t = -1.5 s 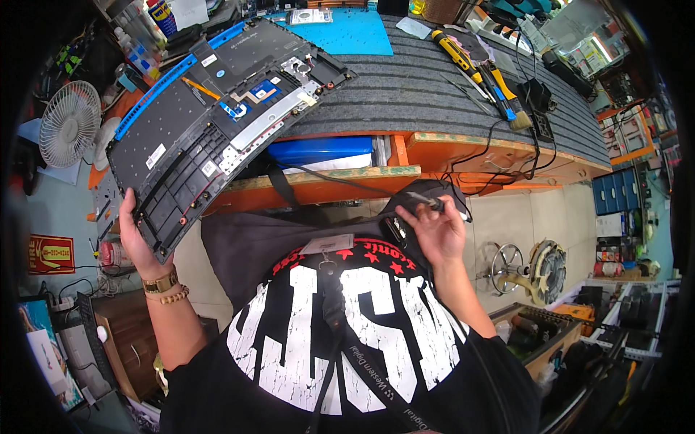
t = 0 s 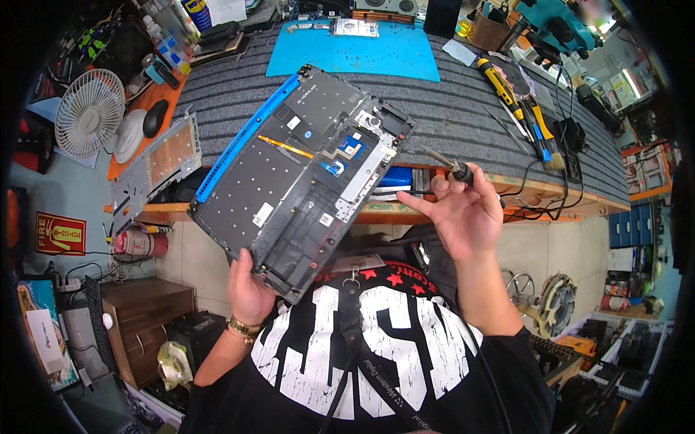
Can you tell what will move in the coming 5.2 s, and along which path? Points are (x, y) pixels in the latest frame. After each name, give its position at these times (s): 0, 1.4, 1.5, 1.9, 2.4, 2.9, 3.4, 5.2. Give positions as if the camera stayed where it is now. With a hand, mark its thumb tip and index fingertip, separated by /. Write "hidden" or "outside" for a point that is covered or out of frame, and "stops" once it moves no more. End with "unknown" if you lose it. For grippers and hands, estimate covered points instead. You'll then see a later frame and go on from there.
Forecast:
black laptop keyboard case with blue trim: (301, 174) (332, 170) stops
white-handled soldering iron: (460, 170) (542, 129) (547, 133) (551, 145) (560, 149) (522, 103) (418, 40) (394, 52)
metal tweezers: (502, 127) (502, 127) (502, 127) (502, 127) (429, 85) (324, 48) (302, 49) (312, 69)
left hand: (242, 247)/(266, 230) (302, 297)/(306, 267) (379, 229)/(375, 207) (504, 140)/(502, 132) (494, 121)/(494, 117) (313, 51)/(309, 57) (292, 52)/(290, 59) (306, 70)/(301, 71)
right hand: (485, 174)/(475, 164) (554, 134)/(548, 128) (558, 140)/(553, 135) (560, 145)/(557, 141) (569, 154)/(563, 148) (535, 106)/(530, 98) (420, 34)/(421, 35) (392, 50)/(393, 50)

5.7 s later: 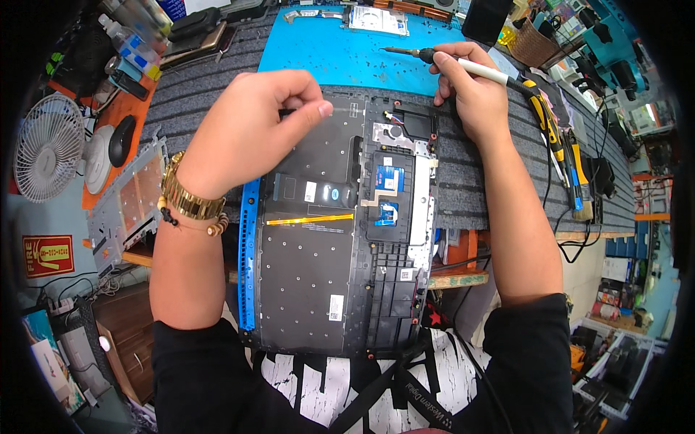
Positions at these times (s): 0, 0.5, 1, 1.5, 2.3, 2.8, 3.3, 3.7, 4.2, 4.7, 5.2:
white-handled soldering iron: (437, 58) (440, 55) (440, 53) (439, 53) (447, 52) (450, 53) (459, 142) (456, 155) (442, 172) (437, 177) (436, 177)
metal tweezers: (326, 110) (340, 146) (340, 152) stops
left hand: (322, 109)/(307, 113) (328, 143)/(314, 137) (325, 147)/(309, 142) (327, 147)/(310, 142) (330, 146)/(319, 142) stops
right hand: (436, 57)/(436, 54) (443, 53)/(440, 51) (444, 53)/(440, 49) (445, 53)/(440, 48) (454, 54)/(448, 47) (458, 53)/(452, 45) (469, 141)/(464, 128) (465, 154)/(461, 142) (444, 177)/(447, 163) (438, 185)/(444, 172) (437, 184)/(443, 169)

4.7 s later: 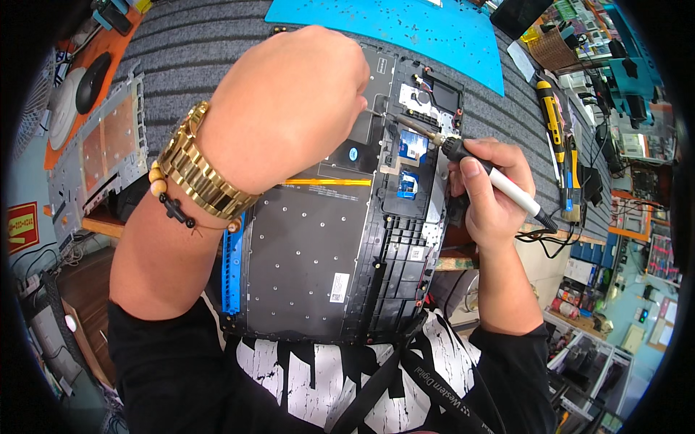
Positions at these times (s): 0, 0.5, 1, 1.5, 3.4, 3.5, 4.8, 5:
white-handled soldering iron: (462, 154) (460, 154) (458, 154) (461, 155) (470, 155) (480, 155) (464, 103) (527, 116)
right hand: (462, 163)/(468, 150) (461, 162)/(469, 147) (458, 163)/(464, 149) (460, 165)/(468, 149) (468, 165)/(478, 145) (479, 164)/(491, 140) (403, 186)/(432, 116) (506, 146)/(511, 90)

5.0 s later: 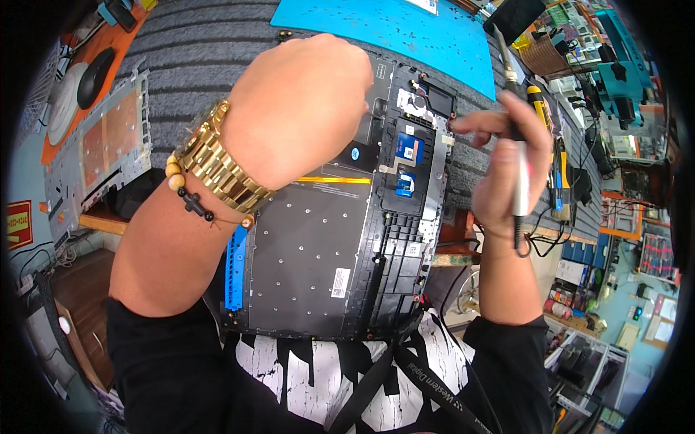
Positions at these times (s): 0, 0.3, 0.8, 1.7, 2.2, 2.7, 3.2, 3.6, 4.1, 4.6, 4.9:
white-handled soldering iron: (516, 117) (535, 135) (532, 138) (478, 56) (451, 57) (446, 57) (458, 56) (460, 57) (462, 58) (462, 57) (479, 62)
metal tweezers: (370, 113) (368, 112) (363, 111) (364, 110) (363, 111) (362, 110) (362, 118) (360, 129) stops
left hand: (351, 102)/(339, 99) (352, 101)/(342, 95) (352, 102)/(339, 95) (353, 102)/(343, 95) (353, 104)/(340, 98) (351, 104)/(338, 96) (353, 109)/(336, 100) (349, 119)/(334, 110) (347, 125)/(333, 115) stops
right hand: (497, 145)/(501, 93) (563, 157)/(543, 110) (553, 150)/(539, 111) (479, 55)/(481, 54) (448, 58)/(450, 52) (445, 60)/(447, 52) (456, 60)/(459, 51) (457, 60)/(460, 51) (460, 59)/(461, 52) (460, 61)/(463, 52) (479, 66)/(481, 57)

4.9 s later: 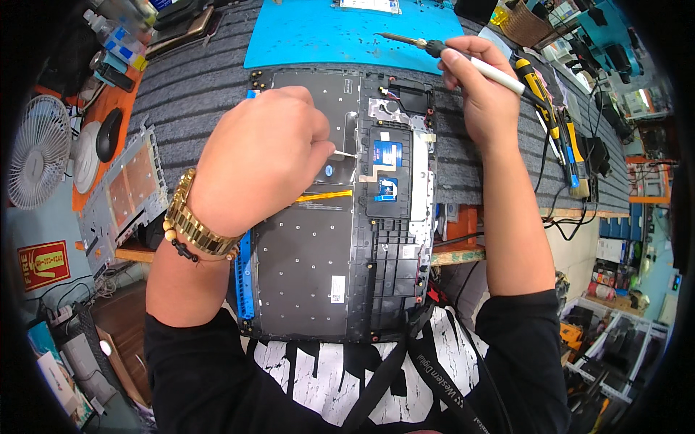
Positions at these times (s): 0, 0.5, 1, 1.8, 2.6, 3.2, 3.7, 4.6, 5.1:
white-handled soldering iron: (445, 52) (465, 105) (450, 148) (440, 155) (440, 154) (440, 155) (436, 155) (448, 152) (402, 133)
right hand: (445, 56)/(446, 46) (467, 110)/(467, 93) (454, 154)/(455, 135) (442, 163)/(444, 143) (440, 162)/(441, 144) (440, 163)/(443, 144) (438, 162)/(440, 144) (443, 158)/(446, 139) (391, 253)/(385, 157)

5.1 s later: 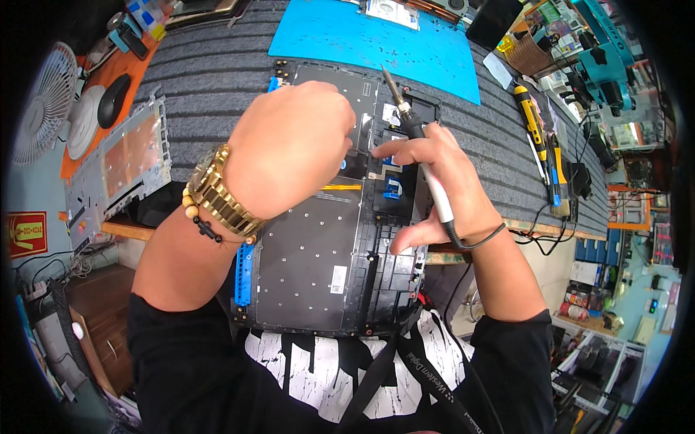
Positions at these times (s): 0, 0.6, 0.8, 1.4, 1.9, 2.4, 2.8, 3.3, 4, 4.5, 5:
white-handled soldering iron: (417, 138) (433, 127) (446, 129) (404, 140) (525, 131) (540, 177) (582, 205) (613, 236) (591, 200) (618, 241) (618, 241)
metal tweezers: (354, 150) (355, 151) (354, 150) (354, 151) (353, 151) (359, 102) (333, 34) outside (170, 140) (554, 208) (541, 161)
left hand: (339, 139)/(328, 138) (339, 138)/(327, 138) (339, 139)/(328, 138) (339, 139)/(327, 139) (340, 139)/(327, 139) (344, 98)/(330, 95) (326, 37)/(315, 35) (265, 11)/(263, 8) (150, 167)/(161, 140) (547, 226)/(556, 202) (376, 313)/(381, 289)
right hand: (395, 247)/(400, 157) (398, 255)/(407, 155) (403, 251)/(420, 150) (385, 253)/(386, 162) (490, 204)/(508, 134) (532, 162)/(532, 144) (598, 215)/(594, 184) (615, 230)/(615, 229) (594, 199)/(587, 198) (505, 237)/(502, 205) (535, 181)/(535, 188)

